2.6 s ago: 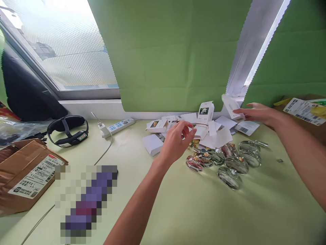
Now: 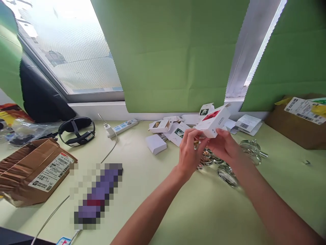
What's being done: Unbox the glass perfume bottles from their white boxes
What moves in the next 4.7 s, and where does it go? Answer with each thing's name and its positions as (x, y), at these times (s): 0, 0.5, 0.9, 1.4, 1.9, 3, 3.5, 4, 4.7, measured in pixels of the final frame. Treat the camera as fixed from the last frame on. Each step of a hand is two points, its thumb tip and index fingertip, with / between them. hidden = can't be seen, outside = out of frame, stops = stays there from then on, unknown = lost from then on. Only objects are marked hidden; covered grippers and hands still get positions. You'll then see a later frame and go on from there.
white perfume box with red picture: (213, 120) (215, 121) (236, 121) (234, 130) stops
white perfume box with gardenia picture: (178, 134) (178, 134) (178, 134) (178, 134) (178, 134) (196, 129) (252, 127) (219, 147) (199, 151)
left hand: (207, 139)/(203, 134) (201, 134)/(197, 139) (179, 135)/(177, 131) (170, 129)/(170, 117) (162, 120)/(162, 112) (185, 139)/(185, 121) (193, 141)/(207, 123) (190, 156)/(203, 131) (185, 158)/(201, 134)
right hand: (214, 127)/(210, 120) (210, 127)/(212, 120) (239, 114)/(247, 109) (255, 119)/(253, 116) (256, 118)/(253, 115) (259, 120)/(255, 115) (227, 145)/(218, 119) (223, 148)/(216, 137) (217, 152)/(208, 139)

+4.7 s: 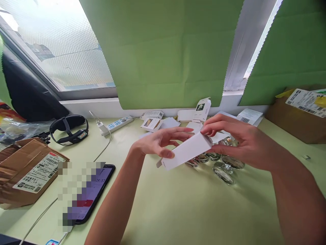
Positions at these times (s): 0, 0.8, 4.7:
white perfume box with gardenia picture: (186, 151) (180, 155) (161, 150)
left hand: (176, 158)/(195, 131) (171, 162)/(189, 146) (181, 163)/(183, 159)
right hand: (210, 151)/(201, 136) (198, 153)/(200, 145) unknown

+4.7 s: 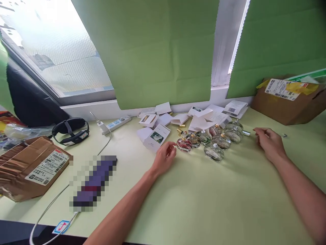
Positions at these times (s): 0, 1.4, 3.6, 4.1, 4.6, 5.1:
white perfume box with gardenia picture: (157, 137) (157, 137) (157, 137) (157, 136) (160, 129) (192, 131)
small silver metal piece: (284, 135) (284, 135) (274, 135) (251, 125) (251, 125) hidden
left hand: (174, 149)/(176, 146) (178, 157)/(181, 159) (179, 152)/(179, 139) (168, 144)/(167, 136) (159, 140)/(151, 121) (177, 146)/(186, 116)

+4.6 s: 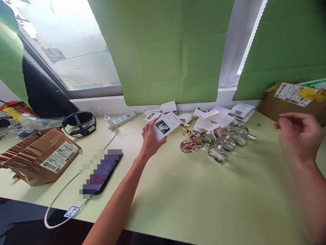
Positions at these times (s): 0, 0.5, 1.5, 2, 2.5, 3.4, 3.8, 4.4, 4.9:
white perfume box with gardenia picture: (166, 126) (200, 130) (199, 131) (199, 132) (199, 134) (203, 136) (202, 135) (205, 139) (220, 86)
left hand: (165, 137)/(158, 117) (184, 144)/(195, 115) (190, 146)/(196, 120) (189, 148)/(197, 120) (187, 149)/(198, 121) (194, 154)/(201, 121) (194, 154)/(200, 120) (197, 153)/(212, 123) (185, 136)/(182, 125)
right hand: (279, 119)/(278, 112) (226, 132)/(211, 118) (221, 131)/(205, 113) (221, 132)/(205, 115) (221, 136)/(203, 115) (221, 132)/(203, 120) (221, 135)/(203, 119) (224, 128)/(204, 116) (231, 102)/(227, 89)

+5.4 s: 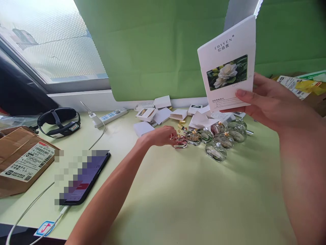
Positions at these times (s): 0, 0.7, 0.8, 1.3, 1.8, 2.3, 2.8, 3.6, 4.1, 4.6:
white perfume box with gardenia picture: (228, 68) (174, 132) (173, 143) (179, 151) (178, 158) (183, 165) stops
plain white cardboard box insert: (202, 121) (202, 121) (202, 121) (202, 121) (202, 121) (204, 120) (213, 107) (199, 134) (199, 120) (192, 124)
pink glass perfume bottle: (180, 142) (174, 136) (173, 135) (168, 130) (168, 130) (168, 130) hidden hidden hidden hidden
left hand: (179, 143)/(175, 142) (152, 119)/(157, 114) (155, 129)/(160, 124) (183, 156)/(168, 133) (177, 145)/(169, 133) (184, 155)/(181, 140) (196, 121)/(186, 105) (197, 127)/(193, 113) (198, 117)/(197, 91) (182, 128)/(188, 98)
right hand: (235, 92)/(227, 76) (184, 145)/(179, 133) (182, 155)/(179, 144) (180, 169)/(191, 159) (197, 146)/(196, 142) (205, 111)/(204, 110) (215, 90)/(222, 93) (206, 128)/(186, 123) (198, 113)/(190, 103) (200, 120)/(193, 101)

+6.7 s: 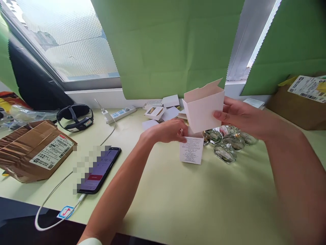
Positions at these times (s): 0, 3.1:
plain white cardboard box insert: (204, 109) (189, 128)
right hand: (213, 113)/(205, 106) (196, 139)/(198, 131)

